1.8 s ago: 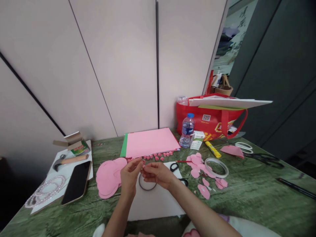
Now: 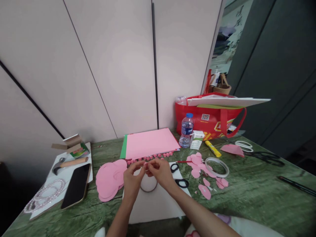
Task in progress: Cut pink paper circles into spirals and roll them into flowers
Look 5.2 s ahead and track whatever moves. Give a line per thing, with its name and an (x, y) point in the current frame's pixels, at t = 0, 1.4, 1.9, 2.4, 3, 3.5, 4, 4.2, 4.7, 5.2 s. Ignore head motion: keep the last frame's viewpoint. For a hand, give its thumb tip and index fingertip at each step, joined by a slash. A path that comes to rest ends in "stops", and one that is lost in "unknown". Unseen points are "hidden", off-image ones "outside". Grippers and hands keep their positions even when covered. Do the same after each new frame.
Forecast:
rolled pink paper flower: (146, 165) (145, 166) (147, 166) (147, 166) (147, 168) (137, 164) (139, 164) (138, 161) stops
thin roll of double-sided tape: (148, 182) (148, 182) (148, 182) (148, 182) (148, 182) (148, 182) (144, 174) (142, 174) (143, 170) (143, 173)
left hand: (146, 166)/(145, 163) (148, 168)/(145, 159) (150, 168)/(147, 160) (150, 168)/(148, 161) (149, 169)/(148, 164) (140, 164)/(138, 160) (143, 165)/(143, 160) (139, 162)/(139, 157) (137, 161)/(135, 155) (137, 161)/(135, 158)
right hand: (146, 163)/(146, 167) (148, 167)/(147, 169) (148, 166)/(149, 169) (150, 166)/(149, 169) (149, 168)/(149, 171) (161, 182)/(153, 179) (150, 171)/(149, 172) (147, 171)/(146, 167) (151, 162)/(149, 161) (166, 169)/(159, 164)

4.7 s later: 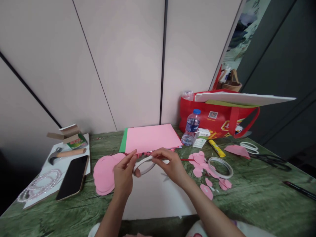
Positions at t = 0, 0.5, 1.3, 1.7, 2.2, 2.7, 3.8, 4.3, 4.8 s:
rolled pink paper flower: (136, 154) (136, 156) (124, 155) (122, 155) (126, 154) (129, 154) (148, 166) (147, 163) (149, 165)
thin roll of double-sided tape: (144, 167) (143, 170) (135, 165) (133, 164) (135, 163) (137, 165) (138, 187) stops
small black-handled scissors: (171, 176) (171, 176) (163, 166) (152, 166) (151, 165) (161, 156) (176, 164) stops
left hand: (137, 157)/(136, 150) (138, 156)/(135, 153) (128, 155)/(125, 152) (125, 155)/(122, 151) (128, 156)/(125, 150) (131, 157)/(129, 151) (149, 165)/(150, 161) (147, 163)/(147, 159) (150, 165)/(151, 161)
right hand: (153, 159)/(151, 157) (168, 166)/(161, 160) (170, 169)/(160, 163) (156, 176)/(148, 161) (155, 171)/(144, 166) (166, 162)/(157, 154) (165, 166)/(165, 167) (161, 165)/(163, 168) (150, 167)/(152, 170)

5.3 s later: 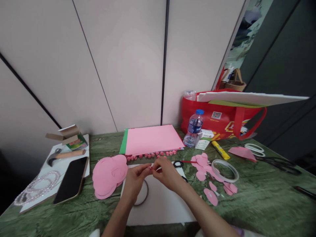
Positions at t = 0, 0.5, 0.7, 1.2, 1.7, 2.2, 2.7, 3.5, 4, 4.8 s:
rolled pink paper flower: (151, 168) (149, 164) (148, 163) (148, 165) (149, 165) (148, 165) (148, 165) (145, 162) (147, 165) (148, 166)
left hand: (153, 169)/(153, 165) (149, 166)/(150, 161) (149, 165)/(150, 159) (147, 166)/(148, 160) (148, 166)/(150, 162) (147, 166)/(148, 161) (147, 166)/(149, 162) (143, 162)/(144, 158) (146, 164)/(147, 160) (148, 165)/(148, 162)
right hand: (153, 170)/(155, 172) (150, 165)/(153, 162) (150, 165)/(154, 160) (151, 164)/(154, 163) (150, 163)/(150, 167) (150, 163)/(149, 167) (151, 164)/(150, 168) (153, 165)/(151, 159) (153, 166)/(151, 169) (154, 164)/(152, 168)

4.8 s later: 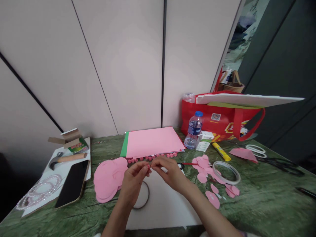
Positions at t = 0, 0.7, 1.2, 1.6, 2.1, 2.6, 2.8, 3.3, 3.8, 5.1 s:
rolled pink paper flower: (149, 168) (151, 169) (150, 171) (148, 171) (147, 172) (145, 171) (144, 171) (152, 166) (181, 152) (179, 153)
thin roll of double-sided tape: (139, 195) (139, 195) (139, 195) (139, 195) (139, 195) (139, 195) (139, 195) (139, 195) (139, 195) (141, 186)
left hand: (149, 167)/(149, 164) (151, 170)/(151, 168) (150, 170)/(150, 165) (150, 171)/(149, 165) (150, 171)/(149, 167) (148, 172)/(147, 170) (147, 172)/(145, 170) (149, 167)/(150, 168) (147, 172)/(149, 171) (140, 198)/(147, 199)
right hand: (155, 167)/(152, 170) (153, 167)/(152, 162) (152, 171)/(149, 170) (151, 172)/(149, 172) (150, 173)/(147, 172) (148, 173)/(144, 172) (147, 175)/(142, 172) (150, 171)/(151, 166) (182, 152)/(182, 153) (204, 154)/(201, 151)

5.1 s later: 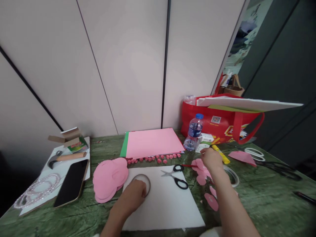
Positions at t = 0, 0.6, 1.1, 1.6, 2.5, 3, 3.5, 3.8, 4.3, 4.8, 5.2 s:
spiral-cut pink paper circle: (117, 172) (117, 172) (117, 172) (116, 171) (106, 168) (139, 164) (146, 173) (146, 172) (141, 179) (144, 180) (144, 180)
left hand: (139, 198)/(146, 200) (116, 174)/(119, 162) (116, 174)/(120, 163) (124, 167)/(123, 168) (108, 162)/(109, 163) (132, 161)/(130, 158) (140, 162)/(142, 160) (137, 162)/(137, 162) (136, 161)/(136, 159) (144, 164)/(144, 164) (147, 165)/(146, 166)
right hand: (203, 156)/(201, 153) (177, 158)/(176, 158) (170, 163)/(168, 162) (165, 164)/(164, 163) (158, 172)/(157, 171) (153, 166)/(148, 162) (150, 170)/(149, 167) (150, 169)/(149, 167) (151, 174)/(152, 175) (153, 165)/(150, 166) (152, 165)/(151, 168)

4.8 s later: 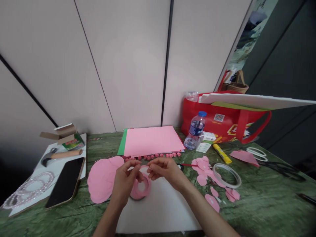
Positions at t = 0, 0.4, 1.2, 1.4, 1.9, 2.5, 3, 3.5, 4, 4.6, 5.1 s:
left hand: (141, 165)/(142, 164) (145, 165)/(144, 166) (147, 169)/(144, 171) (149, 169)/(145, 171) (147, 167)/(146, 170) (147, 168)/(146, 172) (147, 167)/(145, 173) (148, 167)/(147, 172) (150, 168)/(150, 173) (151, 170)/(152, 176) (153, 171)/(153, 178)
right hand: (151, 166)/(148, 166) (150, 166)/(149, 169) (150, 172)/(146, 170) (149, 176)/(148, 171) (151, 167)/(148, 168) (150, 168)/(148, 169) (151, 170)/(149, 160) (153, 167)/(151, 160) (153, 168)/(152, 158) (152, 171)/(152, 159) (151, 176)/(151, 160)

